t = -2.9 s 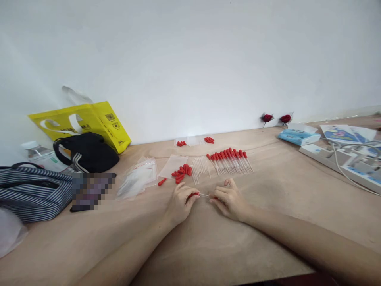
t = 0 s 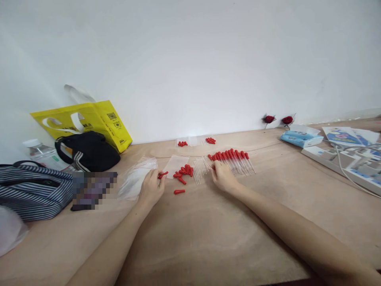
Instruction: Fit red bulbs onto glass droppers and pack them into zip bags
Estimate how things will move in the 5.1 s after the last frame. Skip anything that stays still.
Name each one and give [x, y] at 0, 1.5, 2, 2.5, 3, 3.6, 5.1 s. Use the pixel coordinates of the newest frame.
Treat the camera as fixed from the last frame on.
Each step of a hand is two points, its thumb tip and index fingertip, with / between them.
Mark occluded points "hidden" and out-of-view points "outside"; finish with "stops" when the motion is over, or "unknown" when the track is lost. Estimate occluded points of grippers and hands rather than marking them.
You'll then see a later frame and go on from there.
red rubber bulb: [163, 175] [198, 192] [199, 197] [199, 196] [214, 162] hidden hidden
glass dropper tube: hidden [210, 192] [210, 195] [209, 193] [221, 169] hidden hidden
red rubber bulb: [179, 191] [179, 191] [179, 191] [179, 191] [179, 191] [179, 190] [193, 192]
left hand: [166, 178]/[167, 177] [203, 192]/[205, 194] [205, 198]/[205, 200] [205, 196]/[205, 200] [190, 190]/[188, 183] [181, 192]/[177, 193] [197, 195]/[200, 193]
right hand: [212, 170]/[212, 171] [216, 195]/[213, 196] [216, 194]/[214, 198] [213, 193]/[211, 196] [226, 175]/[222, 171] [229, 161]/[230, 162] [221, 180]/[217, 179]

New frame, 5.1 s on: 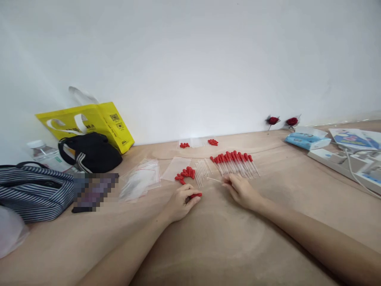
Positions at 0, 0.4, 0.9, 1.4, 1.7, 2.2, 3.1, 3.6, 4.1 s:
red rubber bulb: [196, 195] [198, 195] [198, 195] [200, 203] [201, 206] [202, 198] hidden hidden hidden
glass dropper tube: [216, 180] [213, 195] [211, 196] [212, 201] [212, 204] [211, 199] hidden hidden hidden
left hand: [199, 198]/[203, 196] [203, 197]/[205, 196] [203, 197]/[205, 198] [206, 204]/[206, 207] [208, 206]/[207, 209] [204, 200]/[206, 200] [192, 191]/[192, 192] [184, 187]/[187, 183] [184, 184]/[186, 185]
right hand: [225, 183]/[221, 182] [223, 198]/[216, 197] [219, 204]/[215, 204] [221, 202]/[217, 204] [219, 202]/[218, 206] [219, 202]/[214, 201] [215, 168]/[215, 170] [211, 167]/[213, 169] [216, 166]/[216, 166]

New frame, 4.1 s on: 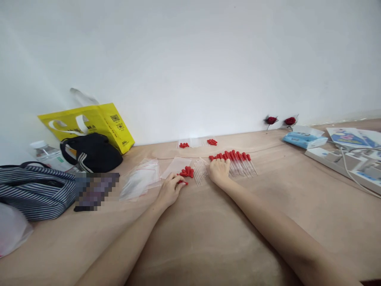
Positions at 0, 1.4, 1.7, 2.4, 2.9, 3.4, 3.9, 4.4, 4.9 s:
red rubber bulb: [183, 183] [200, 190] [200, 190] [198, 198] [199, 200] [197, 189] [210, 159] [207, 160] hidden
glass dropper tube: hidden [213, 187] [210, 191] [209, 197] [209, 199] [207, 194] hidden hidden hidden
left hand: [183, 183]/[185, 184] [201, 192]/[204, 192] [202, 192]/[205, 194] [203, 198]/[204, 201] [205, 200]/[205, 203] [198, 191]/[200, 186] [182, 178]/[181, 175] [183, 176]/[186, 175] [183, 175]/[187, 173]
right hand: [215, 165]/[214, 165] [220, 188]/[221, 192] [216, 192]/[218, 196] [216, 197]/[215, 201] [213, 197]/[213, 202] [214, 197]/[210, 199] [211, 166]/[211, 165] [208, 166]/[208, 167] [205, 166]/[205, 169]

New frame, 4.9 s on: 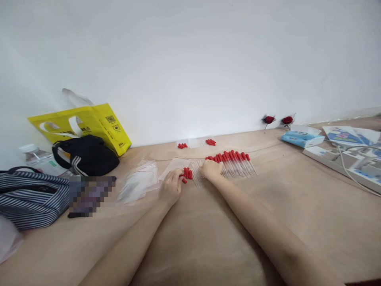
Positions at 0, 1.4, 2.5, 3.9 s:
red rubber bulb: [180, 176] [198, 188] [199, 203] [208, 160]
glass dropper tube: hidden [210, 190] [211, 199] hidden
left hand: [182, 177]/[186, 175] [201, 192]/[204, 188] [206, 203]/[207, 205] [173, 192]/[173, 193]
right hand: [204, 167]/[204, 170] [216, 194]/[214, 197] [218, 198]/[217, 203] [211, 167]/[212, 164]

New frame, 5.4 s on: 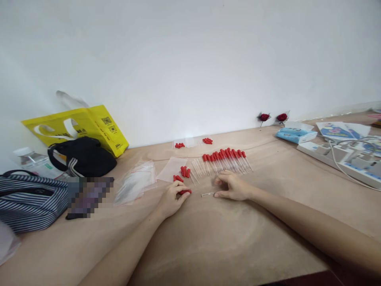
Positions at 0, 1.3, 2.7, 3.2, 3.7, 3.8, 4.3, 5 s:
red rubber bulb: [185, 191] [194, 195] [198, 177] [205, 160] hidden hidden hidden hidden
glass dropper tube: [208, 194] [206, 195] [208, 184] hidden hidden hidden hidden hidden
red rubber bulb: hidden [175, 180] [175, 180] [175, 180] [176, 179] [175, 179] [171, 176] [188, 186]
left hand: [188, 192]/[192, 192] [198, 195]/[200, 199] [192, 188]/[190, 178] [182, 185]/[182, 178] [178, 182]/[181, 177] [178, 181]/[182, 177] [171, 178]/[174, 172] [184, 189]/[191, 181]
right hand: [217, 195]/[218, 189] [213, 198]/[209, 200] [213, 186]/[210, 187] [211, 166]/[211, 163] [197, 174]/[200, 177] [191, 180]/[196, 182] [190, 180]/[192, 182] [217, 188]/[219, 189]

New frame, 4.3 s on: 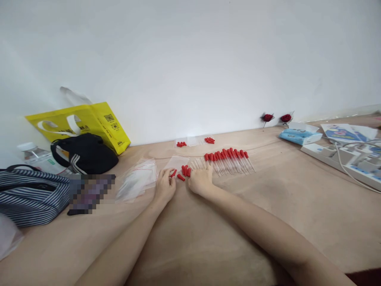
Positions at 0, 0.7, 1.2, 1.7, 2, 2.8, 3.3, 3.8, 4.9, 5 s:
red rubber bulb: [173, 174] [190, 185] [196, 192] [199, 190] [199, 189] [199, 202] [201, 198] [207, 171] hidden hidden
glass dropper tube: hidden [210, 189] [212, 193] [213, 187] [210, 190] [210, 199] [209, 197] [215, 179] hidden hidden
left hand: [172, 177]/[176, 170] [186, 187]/[192, 180] [200, 195]/[201, 191] [201, 192]/[203, 190] [202, 191]/[204, 192] [206, 201]/[206, 205] [205, 198]/[205, 200] [195, 188]/[192, 174] [186, 179]/[185, 179] [187, 180]/[187, 180]
right hand: [192, 179]/[193, 181] [218, 187]/[221, 189] [220, 197]/[217, 192] [222, 188]/[221, 191] [218, 192]/[217, 195] [217, 198]/[215, 200] [215, 197]/[212, 200] [218, 181]/[217, 182] [196, 176]/[201, 177] [196, 177]/[201, 177]

